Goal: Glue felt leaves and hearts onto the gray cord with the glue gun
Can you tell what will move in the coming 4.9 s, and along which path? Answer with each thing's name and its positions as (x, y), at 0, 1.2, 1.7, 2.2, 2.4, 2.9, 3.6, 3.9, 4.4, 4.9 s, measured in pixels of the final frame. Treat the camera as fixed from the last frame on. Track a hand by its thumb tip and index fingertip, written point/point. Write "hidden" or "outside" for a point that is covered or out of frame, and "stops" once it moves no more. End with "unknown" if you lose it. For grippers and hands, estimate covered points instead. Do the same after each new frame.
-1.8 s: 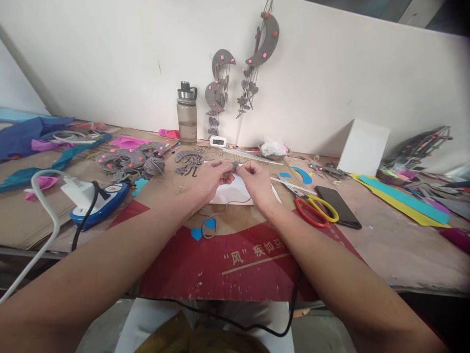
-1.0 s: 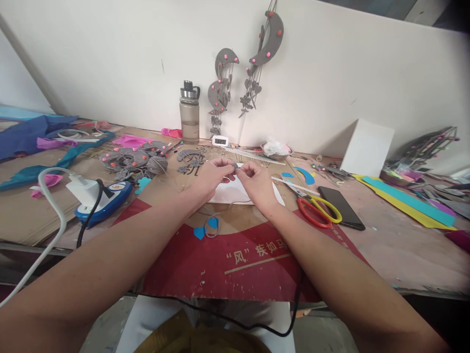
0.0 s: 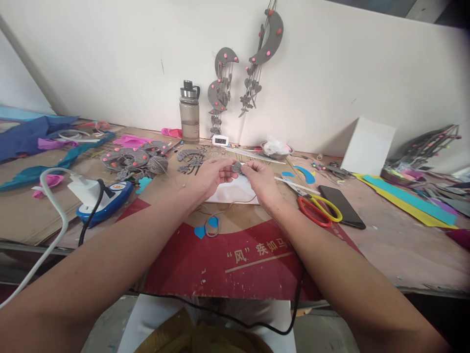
small gray and blue felt heart: (236, 168) (239, 168) (239, 168) (236, 167) (237, 168) (221, 161) (226, 161) (226, 160) stops
scissors with red and yellow handles: (305, 197) (305, 197) (305, 197) (305, 197) (305, 197) (305, 197) (304, 192) (314, 195) (306, 184) (264, 176)
gray cord: (239, 202) (240, 202) (241, 203) (240, 205) (240, 205) (233, 189) stops
left hand: (235, 161)/(237, 163) (238, 168)/(238, 164) (241, 172)/(238, 171) (236, 171)/(233, 171) (236, 171)/(234, 173) (222, 160)/(219, 162) (227, 161)/(223, 163) (226, 160)/(222, 162) stops
right hand: (244, 167)/(243, 173) (242, 170)/(242, 174) (242, 170)/(243, 175) (238, 168)/(240, 173) (238, 170)/(239, 175) (253, 155)/(252, 156) (319, 210)/(311, 201) (320, 207)/(316, 197) (315, 202)/(303, 176) (268, 184)/(265, 167)

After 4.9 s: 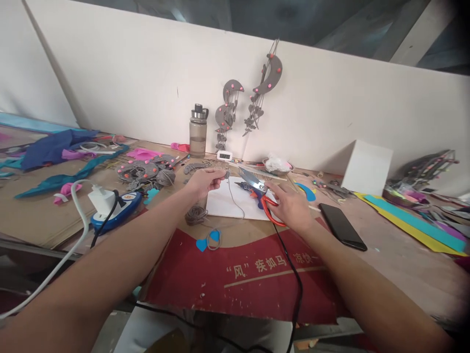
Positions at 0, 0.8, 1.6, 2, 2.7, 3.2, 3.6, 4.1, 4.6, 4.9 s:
scissors with red and yellow handles: (265, 192) (263, 196) (262, 198) (262, 198) (262, 200) (264, 204) (313, 226) (301, 218) stops
blue hot glue gun: (253, 192) (253, 192) (253, 192) (253, 192) (253, 192) (253, 192) (253, 192) (253, 192) (254, 188) (258, 180)
right hand: (268, 200)/(266, 184) (268, 203)/(262, 189) (267, 205)/(261, 190) (266, 206)/(260, 190) (269, 206)/(260, 190) (269, 212)/(263, 196) (319, 233)/(315, 227) (292, 204)/(289, 206) (254, 196)/(262, 198) (261, 193)/(262, 188)

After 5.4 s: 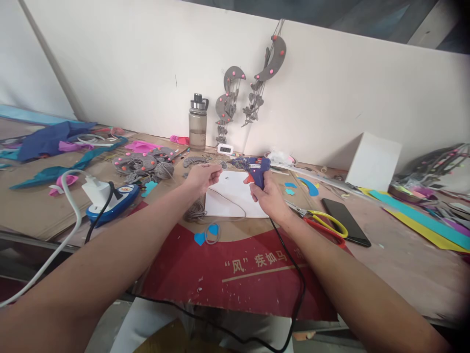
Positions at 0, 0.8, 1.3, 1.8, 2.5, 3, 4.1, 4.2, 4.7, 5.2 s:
small gray and blue felt heart: (223, 165) (224, 164) (225, 163) (224, 164) (224, 164) (224, 163) (244, 182) (244, 182) (240, 179) (233, 199)
blue hot glue gun: (257, 172) (252, 169) (252, 168) (252, 168) (252, 168) hidden hidden hidden (260, 187) (260, 187)
left hand: (222, 166)/(220, 169) (223, 166)/(220, 168) (223, 166)/(221, 168) (224, 166)/(220, 168) (224, 165)/(220, 168) (223, 165)/(219, 166) (243, 184)/(242, 179) (243, 186)/(243, 181) (241, 176)/(237, 183) (248, 182)/(246, 182)

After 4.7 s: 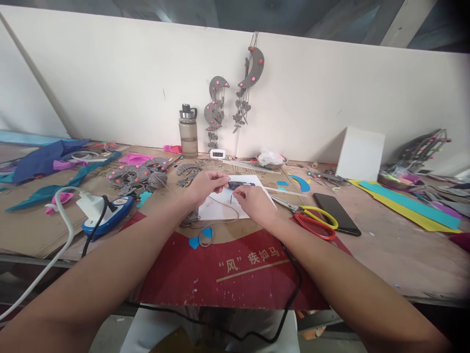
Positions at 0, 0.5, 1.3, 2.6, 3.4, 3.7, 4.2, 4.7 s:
small gray and blue felt heart: (230, 181) (225, 202) stops
left hand: (230, 178)/(228, 186) (237, 184)/(235, 184) (236, 185)/(234, 185) (237, 176)/(235, 183) (232, 169)/(233, 181) (236, 176)/(237, 178) (231, 180)/(233, 185) (230, 190)/(237, 188)
right hand: (237, 194)/(235, 200) (239, 185)/(236, 187) (236, 187)/(238, 188) (238, 178)/(237, 179) (235, 183)/(238, 189) (240, 178)/(236, 182) (239, 180)/(234, 183) (244, 182)/(239, 183)

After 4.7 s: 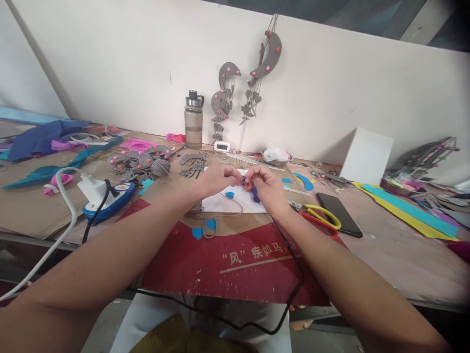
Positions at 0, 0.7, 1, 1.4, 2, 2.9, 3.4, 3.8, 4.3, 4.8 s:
small gray and blue felt heart: (230, 194) (231, 193) (238, 182) (242, 183) (242, 178) (232, 169) (229, 167) (229, 162) (229, 160) (237, 173)
scissors with red and yellow handles: (303, 209) (303, 209) (303, 209) (303, 209) (303, 209) (298, 208) (307, 208) (313, 179) (256, 176) (260, 182)
left hand: (236, 183)/(242, 182) (230, 195)/(231, 191) (238, 187)/(236, 184) (242, 187)/(240, 184) (243, 180)/(238, 175) (234, 170)/(229, 171) (231, 169)/(226, 170) (230, 163)/(223, 164) (231, 161)/(222, 163) (240, 170)/(233, 171)
right hand: (251, 175)/(245, 177) (251, 178)/(249, 178) (243, 184)/(242, 185) (245, 185)/(244, 188) (245, 181)/(240, 173) (296, 199)/(296, 204) (322, 222)/(309, 206) (309, 191)/(303, 170) (253, 188)/(254, 175) (253, 191)/(255, 181)

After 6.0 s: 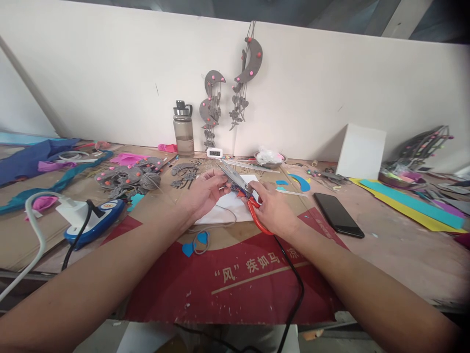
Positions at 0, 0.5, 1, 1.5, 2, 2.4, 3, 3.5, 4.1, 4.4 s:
small gray and blue felt heart: (228, 184) (227, 178) (218, 169) (215, 166) (215, 166) (215, 166) (215, 165) (218, 168) stops
left hand: (230, 180)/(222, 181) (228, 179)/(220, 179) (220, 170)/(213, 170) (216, 166)/(210, 166) (216, 166)/(210, 166) (217, 166)/(210, 166) (216, 167)/(209, 161) (219, 169)/(212, 166) stops
right hand: (245, 198)/(247, 188) (246, 194)/(249, 192) (252, 193)/(253, 184) (258, 198)/(252, 187) (258, 199)/(252, 188) (260, 199)/(253, 188) (250, 195)/(249, 191) (254, 199)/(251, 186) stops

